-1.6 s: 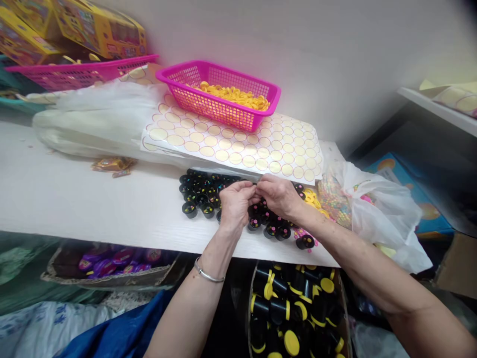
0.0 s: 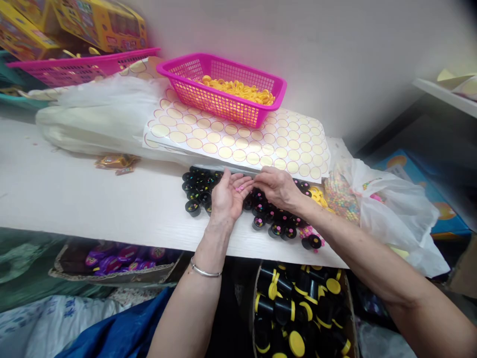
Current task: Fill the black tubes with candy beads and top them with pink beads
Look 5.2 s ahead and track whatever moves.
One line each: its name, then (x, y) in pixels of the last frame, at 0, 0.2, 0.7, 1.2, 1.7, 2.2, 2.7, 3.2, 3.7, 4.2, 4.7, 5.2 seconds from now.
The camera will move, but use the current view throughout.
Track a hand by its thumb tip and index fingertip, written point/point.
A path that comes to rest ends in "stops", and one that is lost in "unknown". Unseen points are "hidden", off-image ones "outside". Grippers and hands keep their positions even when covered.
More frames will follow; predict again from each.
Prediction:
left hand: (227, 166)/(242, 175) (224, 167)/(245, 176) (224, 166)/(246, 177) (226, 167)/(249, 176) (210, 167)/(234, 166) (216, 167)/(235, 168) (219, 167)/(242, 169) (218, 165)/(250, 169) (201, 164)/(221, 168) (208, 164)/(225, 169) (211, 164)/(227, 169) (298, 210)/(317, 220)
right hand: (255, 184)/(254, 190) (248, 187)/(242, 190) (248, 182)/(250, 188) (252, 183)/(253, 190) (261, 180)/(260, 184) (259, 184)/(258, 187) (242, 184)/(240, 188) (241, 186)/(240, 190) (252, 186)/(252, 191) (250, 188)/(253, 193) (261, 181)/(260, 184) (351, 238)/(347, 238)

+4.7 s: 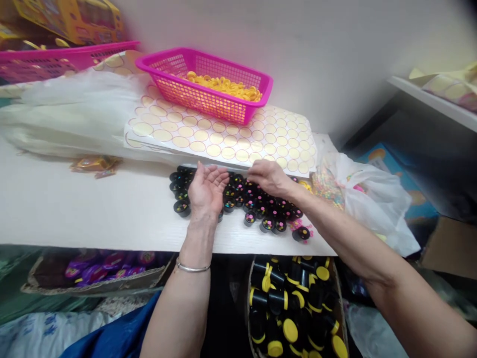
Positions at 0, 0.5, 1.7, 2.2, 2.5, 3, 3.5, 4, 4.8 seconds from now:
black tube: (301, 234) (301, 234) (302, 229) (290, 227) (290, 227) (290, 227) (290, 227) (290, 227) hidden
handful of pink beads: hidden (331, 230) (331, 230) (331, 230) (331, 230) (330, 267) (324, 277) (327, 279) (319, 273)
left hand: (198, 162)/(215, 167) (285, 203)/(303, 212) (298, 255)/(305, 246) (299, 255)/(303, 242) (303, 250)/(310, 239) (307, 249)/(310, 239) (308, 250)/(308, 238) (307, 251)/(309, 241) (279, 227)/(304, 230)
right hand: (250, 177)/(249, 181) (337, 228)/(333, 228) (304, 238)/(304, 225) (311, 226)/(304, 220) (321, 223)/(314, 226) (310, 250)/(308, 254) (315, 251)/(306, 251) (354, 275)/(351, 270) (336, 256)/(332, 253)

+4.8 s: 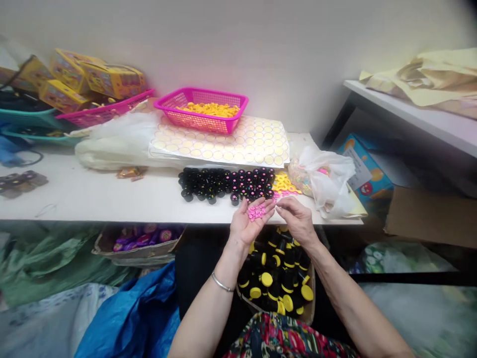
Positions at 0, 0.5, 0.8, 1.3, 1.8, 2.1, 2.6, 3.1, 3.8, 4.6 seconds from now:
handful of pink beads: (256, 212) (216, 190) (203, 192) (194, 194) (189, 189) (188, 187) (191, 189) stops
left hand: (246, 198)/(263, 198) (224, 186)/(237, 184) (222, 192)/(228, 191) (216, 191)/(224, 189) (220, 191)/(228, 192) (220, 190)/(227, 191) (217, 189)/(226, 190) (210, 189)/(223, 185) (212, 188)/(225, 187) (217, 189)/(228, 190)
right hand: (278, 209)/(275, 207) (237, 192)/(237, 194) (233, 194)/(236, 200) (230, 194)/(232, 200) (226, 171)/(227, 173) (226, 172)/(227, 174) (225, 171)/(226, 173) (226, 197)/(227, 201) (230, 196)/(228, 200) (217, 175)/(217, 178)

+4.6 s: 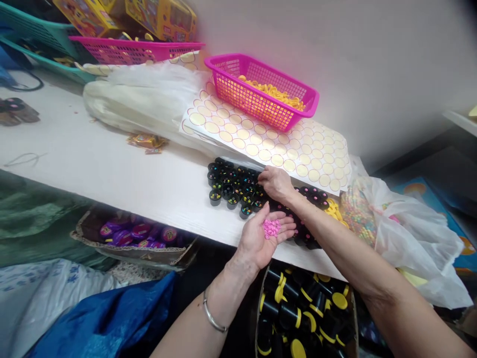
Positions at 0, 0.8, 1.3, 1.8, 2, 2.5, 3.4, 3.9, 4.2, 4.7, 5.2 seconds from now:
handful of pink beads: (271, 229) (268, 225) (267, 224) (266, 225) (262, 226) (262, 225) (265, 227) (263, 226) (256, 224) (253, 232) (251, 235)
left hand: (267, 205)/(285, 213) (257, 200)/(282, 208) (260, 201)/(280, 207) (259, 202)/(279, 205) (258, 203)/(275, 208) (258, 203)/(276, 207) (257, 204)/(276, 211) (257, 203)/(277, 208) (249, 204)/(270, 206) (245, 210)/(264, 212) (241, 214)/(262, 214)
right hand: (259, 180)/(257, 183) (271, 195)/(268, 201) (277, 213)/(279, 219) (278, 207)/(278, 216) (275, 199)/(276, 205) (276, 201)/(273, 204) (276, 220)/(275, 226) (276, 212)/(275, 220) (270, 207)/(267, 214) (264, 204)/(262, 208) (268, 208)/(265, 216)

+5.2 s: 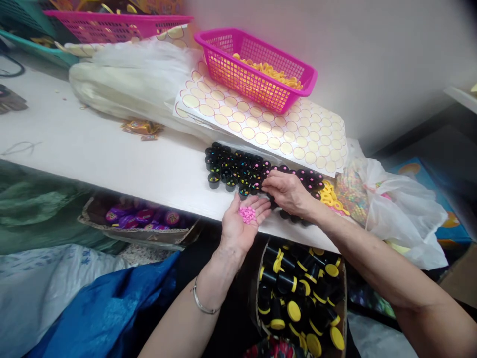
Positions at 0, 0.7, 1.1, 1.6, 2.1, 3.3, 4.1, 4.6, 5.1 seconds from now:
handful of pink beads: (247, 214) (251, 215) (252, 213) (249, 213) (238, 214) (236, 213) (242, 214) (243, 216) (247, 216)
left hand: (238, 194)/(258, 194) (243, 193)/(260, 195) (246, 194)/(259, 199) (243, 192)/(259, 196) (230, 195)/(248, 195) (229, 196)/(245, 196) (237, 194)/(249, 193) (241, 194)/(249, 198) (246, 196)/(253, 200)
right hand: (263, 188)/(261, 195) (260, 218)/(255, 218) (263, 211)/(265, 217) (261, 208)/(261, 216) (249, 191)/(249, 196) (247, 193)/(250, 200) (248, 207)/(247, 210) (253, 215)/(250, 216) (253, 215)/(255, 216)

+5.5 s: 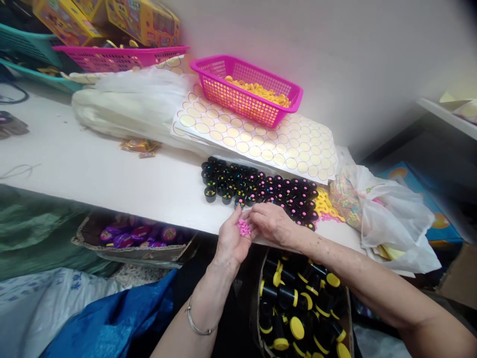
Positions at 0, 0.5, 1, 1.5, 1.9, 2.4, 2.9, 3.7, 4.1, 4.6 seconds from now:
left hand: (243, 207)/(254, 209) (238, 205)/(253, 209) (238, 204)/(252, 209) (239, 204)/(252, 208) (239, 203)/(255, 206) (238, 203)/(254, 202) (233, 201)/(252, 198) stops
right hand: (252, 223)/(252, 226) (257, 186)/(257, 192) (251, 186)/(255, 190) (253, 185)/(252, 189) (259, 200)/(255, 206) (254, 226)/(250, 229) (253, 227)/(254, 230) (258, 226)/(253, 229) (256, 226)/(251, 230) (259, 181)/(256, 187)

